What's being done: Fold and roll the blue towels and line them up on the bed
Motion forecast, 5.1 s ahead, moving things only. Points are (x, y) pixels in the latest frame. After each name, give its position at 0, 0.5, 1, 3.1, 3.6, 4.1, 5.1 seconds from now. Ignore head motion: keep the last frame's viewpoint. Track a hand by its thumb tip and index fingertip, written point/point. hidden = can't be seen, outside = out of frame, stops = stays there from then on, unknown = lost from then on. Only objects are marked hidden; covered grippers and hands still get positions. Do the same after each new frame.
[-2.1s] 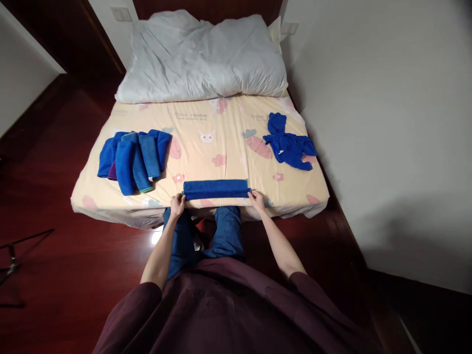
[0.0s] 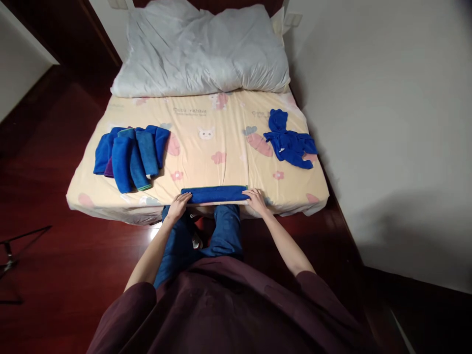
blue towel with green trim: (215, 194) (216, 190) (215, 188) (218, 187) (188, 176) (82, 171) (98, 163)
left hand: (185, 205)/(193, 196) (185, 192)/(184, 187) (184, 187)/(183, 184) unknown
right hand: (249, 199)/(241, 194) (244, 189)/(246, 192) (243, 185)/(246, 187) (239, 196)/(235, 189) (198, 197)/(201, 194) (106, 199)/(111, 191) (103, 192)/(116, 177)

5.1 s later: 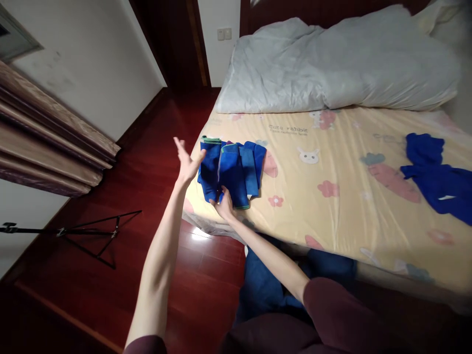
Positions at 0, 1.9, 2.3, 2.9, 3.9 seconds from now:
blue towel with white tag: (446, 193) (446, 193) (414, 215) (359, 253) (320, 265)

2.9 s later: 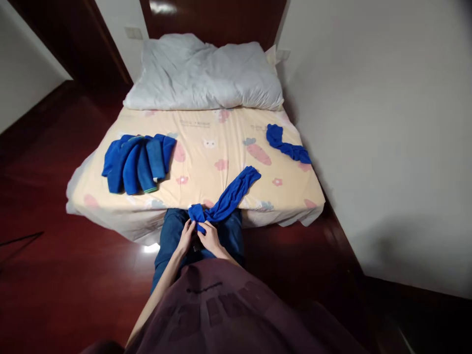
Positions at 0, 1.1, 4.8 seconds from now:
blue towel with white tag: (225, 202) (197, 219) (232, 176)
right hand: (198, 230)/(194, 224) (191, 227)/(175, 225) unknown

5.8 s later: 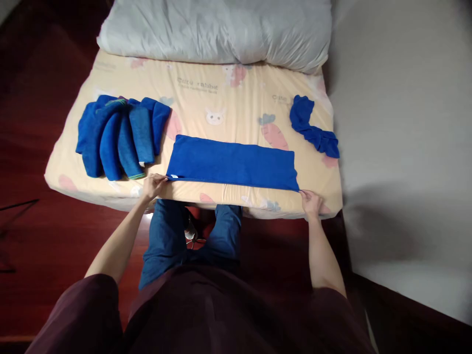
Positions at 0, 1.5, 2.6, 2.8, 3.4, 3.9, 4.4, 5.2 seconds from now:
blue towel with white tag: (233, 163) (243, 160) stops
left hand: (166, 179)/(168, 178) (190, 176)/(182, 163) (186, 177)/(180, 163) (218, 175)/(220, 161) (202, 154)/(203, 144) (194, 161)/(195, 149) (193, 174)/(194, 162) (194, 174)/(194, 161)
right hand: (301, 192)/(300, 192) (278, 180)/(284, 172) (234, 182)/(239, 172) (234, 182)/(238, 173) (233, 183)/(239, 173) (233, 181)/(239, 172) (233, 181)/(239, 172) (253, 157)/(257, 148)

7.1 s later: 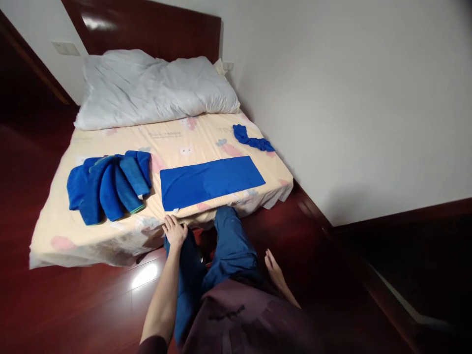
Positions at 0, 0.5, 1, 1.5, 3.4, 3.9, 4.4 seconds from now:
blue towel with white tag: (212, 181) (212, 181) (212, 181) (212, 181) (216, 179) (216, 179) (223, 175)
left hand: (184, 224)/(171, 216) (188, 224)/(178, 220) (201, 225)/(192, 218) (220, 218)/(213, 213) (211, 162)/(211, 161) (211, 159)/(211, 158) (214, 148)/(214, 148)
right hand: (266, 256)/(264, 247) (269, 266)/(271, 255) (258, 237)/(254, 232) (248, 220)/(244, 219) (225, 199)/(224, 193) (224, 198)/(223, 194) (239, 192)/(238, 193)

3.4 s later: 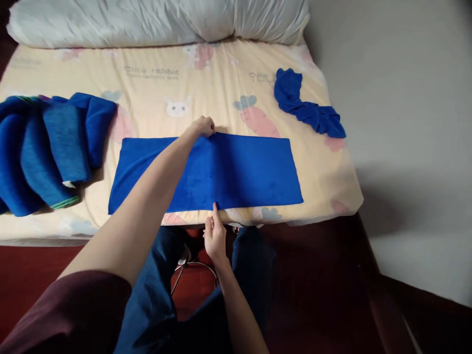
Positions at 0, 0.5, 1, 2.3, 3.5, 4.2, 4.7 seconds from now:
blue towel with white tag: (209, 172) (209, 173) (214, 178) hidden (162, 191) (171, 189) (182, 185)
left hand: (212, 136)/(213, 134) (212, 132)/(213, 129) (204, 112)/(207, 112) unknown
right hand: (210, 220)/(215, 204) (208, 219)/(212, 205) (236, 225)/(238, 216) unknown

